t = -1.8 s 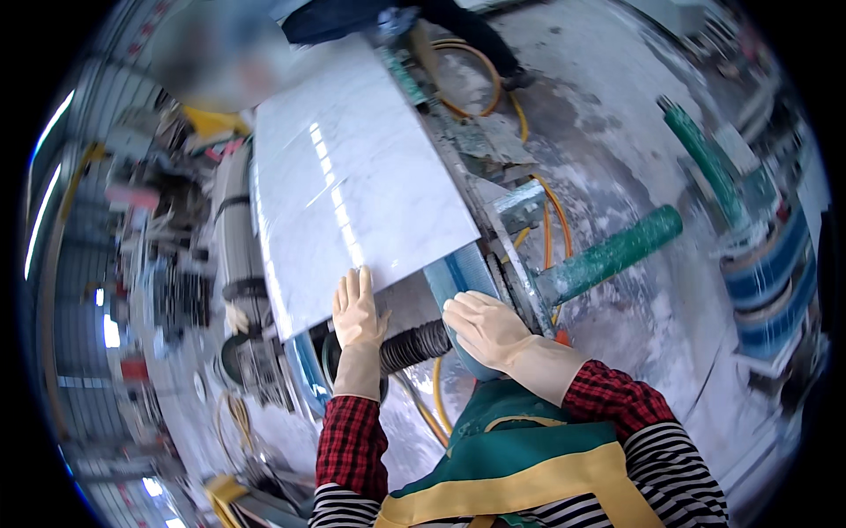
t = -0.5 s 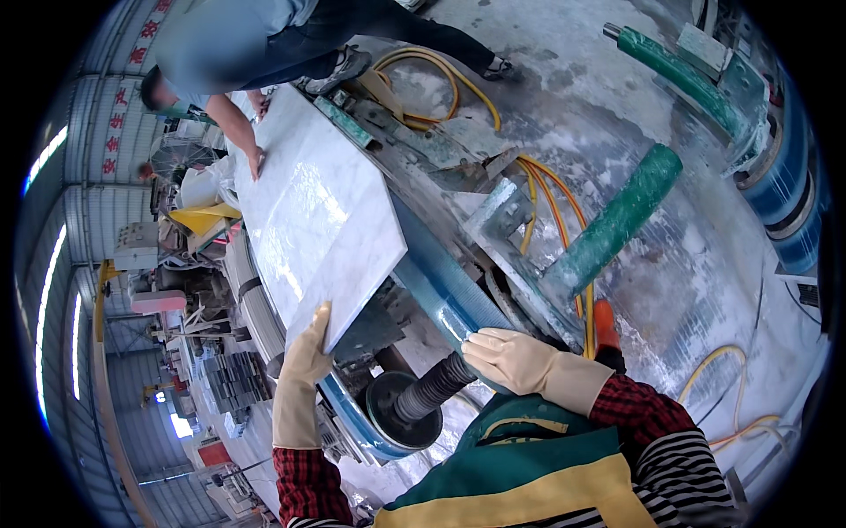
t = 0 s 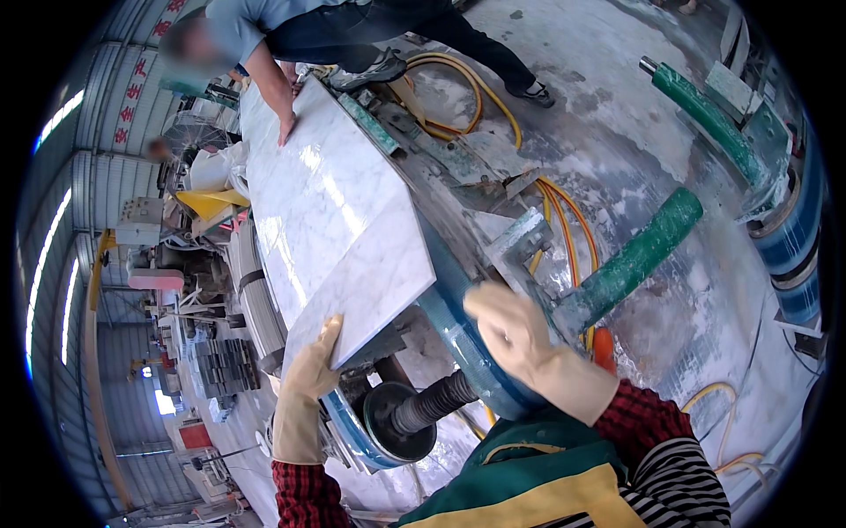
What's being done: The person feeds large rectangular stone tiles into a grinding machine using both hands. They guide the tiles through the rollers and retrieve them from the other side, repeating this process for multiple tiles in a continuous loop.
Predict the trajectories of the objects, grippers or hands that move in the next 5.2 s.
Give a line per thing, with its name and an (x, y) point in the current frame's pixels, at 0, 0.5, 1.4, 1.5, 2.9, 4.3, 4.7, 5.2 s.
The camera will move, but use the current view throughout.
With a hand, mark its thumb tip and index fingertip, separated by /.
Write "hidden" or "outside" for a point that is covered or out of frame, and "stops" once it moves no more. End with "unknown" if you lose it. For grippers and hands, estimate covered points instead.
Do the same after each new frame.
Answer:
white marble tile: (366, 282) (372, 284) (368, 277) (368, 276) (380, 298) (382, 308) (375, 299) (373, 301)
left hand: (332, 355)/(340, 315) (324, 365)/(331, 321) (326, 367)/(336, 313) (326, 367)/(336, 314) (345, 377)/(350, 324) (351, 390)/(354, 334) (342, 389)/(349, 331) (336, 385)/(346, 332)
right hand: (486, 319)/(480, 310) (430, 204)/(414, 192) (472, 305)/(447, 281) (479, 312)/(456, 287) (482, 296)/(461, 268) (492, 294)/(479, 282) (498, 343)/(493, 330) (500, 347)/(494, 335)

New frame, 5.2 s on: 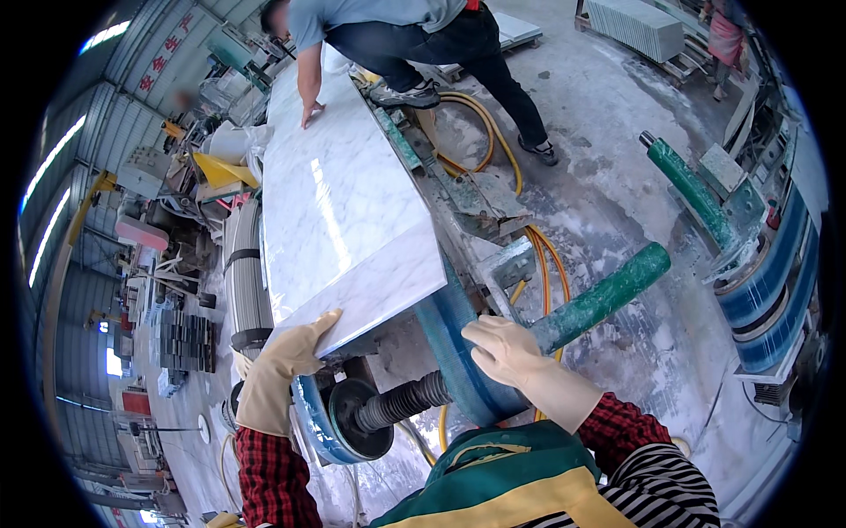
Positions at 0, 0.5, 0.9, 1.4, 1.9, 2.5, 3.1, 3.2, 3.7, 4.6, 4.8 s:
white marble tile: (369, 289) (369, 290) (369, 293) (374, 294) (377, 295) (386, 293) (381, 298) (381, 299) (383, 307) (392, 339) (398, 344)
left hand: (315, 360)/(337, 312) (320, 365)/(336, 317) (322, 368)/(338, 317) (321, 370)/(339, 317) (319, 377)/(337, 322) (317, 382)/(335, 326) (318, 380)/(338, 325) (320, 380)/(339, 324) (331, 386)/(343, 329) (358, 413)/(362, 391) (368, 422)/(370, 401)
right hand: (477, 348)/(473, 337) (456, 280)/(434, 249) (454, 270)/(432, 238) (480, 304)/(467, 272) (463, 247)/(457, 241) (452, 235)/(446, 231) (484, 292)/(463, 267) (480, 291)/(459, 264) (493, 305)/(480, 277) (416, 392)/(411, 396) (410, 398)/(416, 404)

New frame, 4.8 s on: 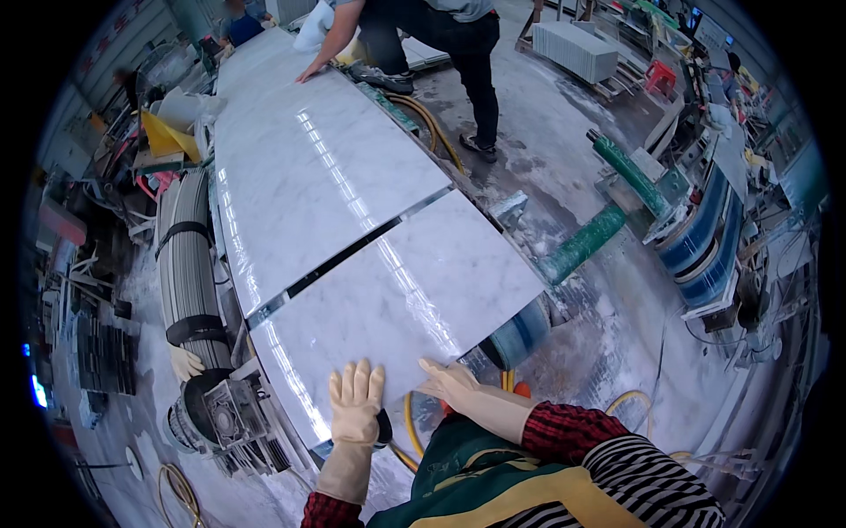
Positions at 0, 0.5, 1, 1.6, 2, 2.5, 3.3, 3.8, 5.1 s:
white marble tile: (403, 301) (434, 339) (463, 296) (669, 215) (688, 269) (687, 266) (717, 232) (728, 218) (730, 202)
left hand: (377, 399)/(379, 372) (344, 353)/(329, 325) (301, 341)/(301, 337) (611, 205)/(591, 221) (669, 242)/(651, 255) (659, 238)/(646, 253) (686, 276)/(697, 262) (692, 258)/(700, 248) (697, 230)/(707, 217)
right hand: (422, 360)/(420, 373) (458, 407)/(452, 414) (469, 402)/(455, 399) (686, 249)/(673, 254) (713, 279)/(702, 289) (697, 325)/(683, 323) (710, 306)/(719, 306) (704, 269)/(709, 259) (721, 239)/(727, 230)

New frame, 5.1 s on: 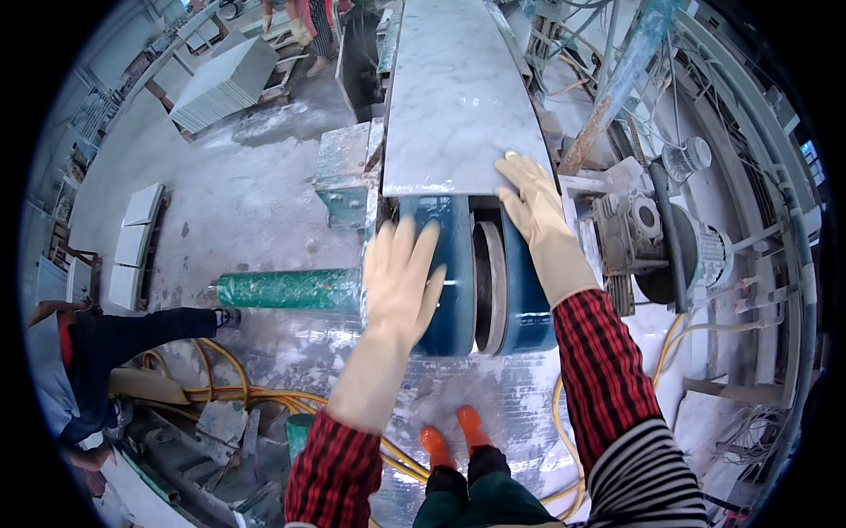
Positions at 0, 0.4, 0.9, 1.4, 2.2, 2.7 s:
white marble tile: (460, 116) (432, 110) (432, 110) (432, 110) (430, 105) (433, 98)
left hand: (430, 277)/(428, 233) outside outside outside (321, 521)/(302, 512) outside
right hand: (502, 191)/(500, 165) (475, 399)/(467, 380) (409, 432)/(397, 414) (370, 216)/(357, 195) (492, 129)/(486, 117) (534, 144)/(532, 135)

